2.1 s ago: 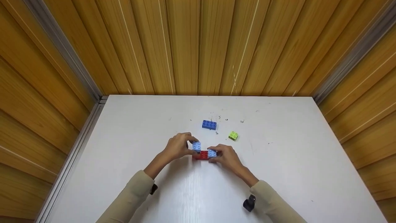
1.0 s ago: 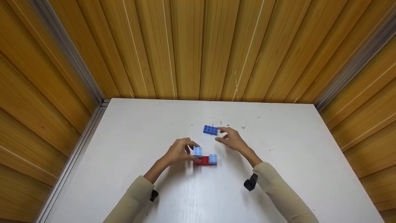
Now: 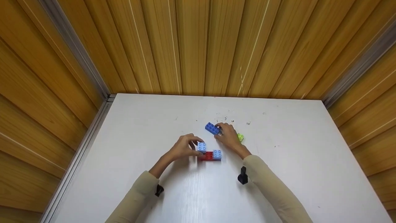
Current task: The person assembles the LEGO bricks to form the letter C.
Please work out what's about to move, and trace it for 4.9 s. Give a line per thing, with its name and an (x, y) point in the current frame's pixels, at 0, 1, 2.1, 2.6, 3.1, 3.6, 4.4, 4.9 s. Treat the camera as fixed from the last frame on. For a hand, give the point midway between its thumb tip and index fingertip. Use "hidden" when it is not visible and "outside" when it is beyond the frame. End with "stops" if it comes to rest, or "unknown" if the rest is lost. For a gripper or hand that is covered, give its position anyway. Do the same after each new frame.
long dark blue LEGO brick: (212, 129) (215, 133) (219, 143) (216, 145) (215, 145) stops
right hand: (219, 133) (221, 135) (223, 145) (221, 147) (219, 147) (216, 149) stops

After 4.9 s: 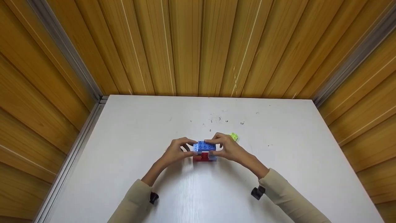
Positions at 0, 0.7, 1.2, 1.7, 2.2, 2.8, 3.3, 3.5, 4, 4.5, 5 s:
small lime green LEGO brick: (234, 137) (234, 137) (234, 137) (233, 138) (232, 145) (228, 147) (221, 146) stops
left hand: (200, 151) (200, 151) (200, 152) (200, 151) (199, 151) (201, 151) (206, 149) (208, 148) stops
right hand: (211, 149) (231, 140) (241, 137) (235, 140) (233, 147) (230, 149) (223, 149) stops

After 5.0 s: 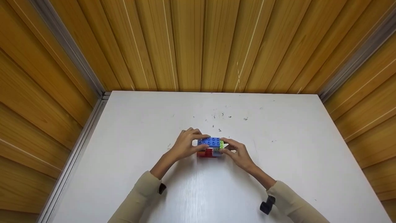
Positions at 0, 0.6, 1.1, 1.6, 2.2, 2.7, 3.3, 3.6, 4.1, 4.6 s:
long dark blue LEGO brick: (211, 142) (211, 142) (210, 142) (211, 141) (211, 140) (209, 138) (209, 141) (208, 142) (207, 131) (208, 123)
small lime green LEGO brick: (222, 144) (222, 145) (222, 144) (222, 143) (220, 146) (218, 145) (217, 147) (216, 147) (214, 136) (214, 128)
multicolored LEGO assembly with red base: (209, 151) (208, 151) (208, 151) (209, 149) (209, 152) (208, 154) (208, 155) (208, 155) (207, 143) (207, 135)
left hand: (213, 144) (213, 144) (213, 144) (208, 144) (205, 146) (205, 149) (205, 155) (203, 154) (202, 142) (201, 134)
right hand: (224, 147) (224, 147) (223, 147) (223, 146) (222, 153) (220, 158) (219, 159) (218, 159) (217, 145) (217, 136)

